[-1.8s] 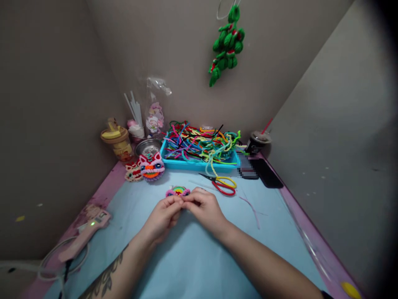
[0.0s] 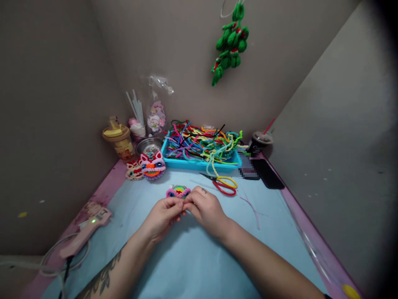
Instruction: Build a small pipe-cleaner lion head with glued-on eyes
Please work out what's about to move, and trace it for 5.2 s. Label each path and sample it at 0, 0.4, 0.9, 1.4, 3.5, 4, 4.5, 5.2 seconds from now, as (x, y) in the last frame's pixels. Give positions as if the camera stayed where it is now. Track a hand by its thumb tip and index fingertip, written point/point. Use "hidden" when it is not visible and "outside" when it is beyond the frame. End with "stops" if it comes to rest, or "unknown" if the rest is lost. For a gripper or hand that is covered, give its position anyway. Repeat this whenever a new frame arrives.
left hand: (188, 204)/(187, 209) (184, 198)/(182, 206) (184, 200)/(180, 210) (186, 204)/(183, 211) (152, 184)/(153, 188) (147, 199)/(150, 200) (146, 216)/(151, 214) (127, 236)/(129, 232)

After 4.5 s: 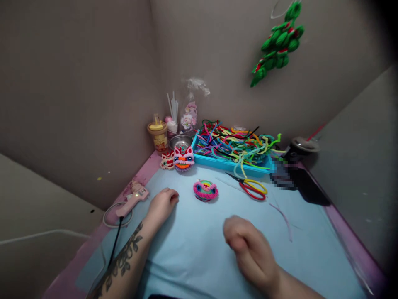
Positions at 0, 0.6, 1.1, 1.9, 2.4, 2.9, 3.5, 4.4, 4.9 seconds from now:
pink hot glue gun: (133, 200) (133, 200) (133, 200) (139, 192) (154, 195) (178, 199) (205, 204) (200, 204) (190, 201)
left hand: (176, 199)/(179, 199) (162, 211)/(162, 209) (149, 202)/(145, 196) (140, 198)/(131, 197) unknown
right hand: (225, 223)/(218, 221) (214, 212)/(215, 212) (216, 214)/(218, 216) (216, 213)/(217, 213) (216, 214)/(215, 213) (215, 215)/(214, 215) (219, 223)/(213, 222) (273, 193)/(276, 194) (289, 186)/(283, 187)

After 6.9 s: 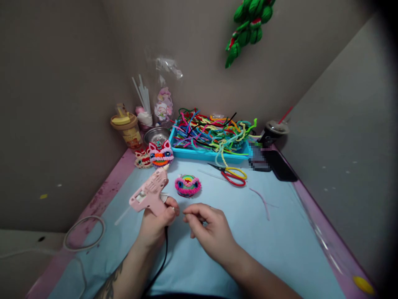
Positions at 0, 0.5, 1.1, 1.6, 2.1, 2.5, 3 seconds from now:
pink hot glue gun: (150, 193) (150, 193) (150, 193) (151, 193) (151, 193) (152, 193) (165, 195)
tiny pearl bead decoration: (183, 213) (183, 214) (184, 215) (178, 211) (178, 210) (180, 207) (200, 192)
left hand: (175, 208)/(173, 196) (176, 209)/(175, 207) (177, 209)/(174, 206) (178, 209)/(175, 206) (178, 210)/(174, 207) (178, 210)/(174, 206) (181, 212)/(179, 196)
right hand: (190, 217)/(183, 216) (190, 218)/(182, 216) (192, 218)/(183, 217) (192, 218)/(184, 218) (193, 218)/(184, 218) (192, 215)/(184, 214) (206, 199)/(201, 195)

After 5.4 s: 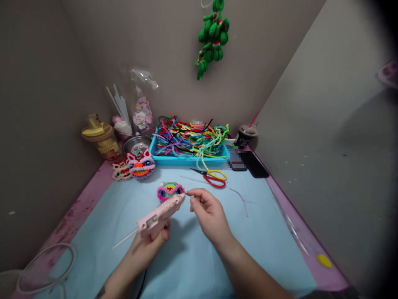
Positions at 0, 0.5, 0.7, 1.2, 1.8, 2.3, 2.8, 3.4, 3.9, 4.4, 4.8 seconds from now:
pink hot glue gun: (159, 218) (159, 217) (159, 216) (159, 216) (158, 216) (158, 217) (158, 217) (159, 217) (159, 217) (137, 212) (121, 208)
left hand: (170, 230)/(175, 214) (170, 230)/(172, 222) unknown

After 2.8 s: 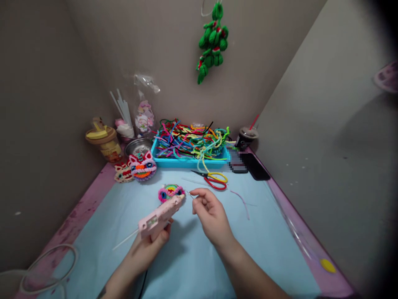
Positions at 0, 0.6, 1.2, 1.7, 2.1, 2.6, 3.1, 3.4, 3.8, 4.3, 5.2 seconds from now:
pink hot glue gun: (159, 218) (160, 218) (160, 219) (134, 213) (117, 210) (99, 207) (97, 207) (95, 208) (93, 208) stops
right hand: (194, 201)/(191, 195) (194, 200)/(190, 195) (194, 200)/(189, 196) (196, 200)/(190, 195) (192, 201)/(187, 197) (183, 199)/(176, 196) (169, 197)/(162, 196) (168, 198)/(165, 198) (167, 197)/(167, 198) (167, 197)/(164, 194) (166, 198)/(164, 199)

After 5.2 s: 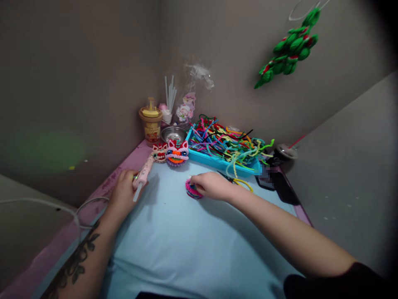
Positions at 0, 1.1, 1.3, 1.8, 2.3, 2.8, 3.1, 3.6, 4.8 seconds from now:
pink hot glue gun: (143, 174) (151, 184) stops
magenta and rainbow pipe-cleaner lion head: (193, 189) (193, 189) (193, 189) (196, 188) (197, 187) (197, 187) (198, 187) (198, 187) (201, 189)
left hand: (145, 181)/(141, 177) (159, 194)/(159, 184) (182, 193)/(186, 190) (189, 193)/(192, 186) (188, 192)/(190, 183) (187, 193)/(192, 186) (185, 192)/(191, 184) (161, 194)/(163, 196) (187, 182)/(186, 188)
right hand: (197, 187)/(193, 187) (220, 189)/(219, 192) (218, 193)/(217, 196) (212, 197)/(211, 199) (211, 198)/(210, 200) (210, 197)/(210, 200) (211, 197)/(210, 200) (215, 196)/(214, 199) (212, 199)/(207, 201)

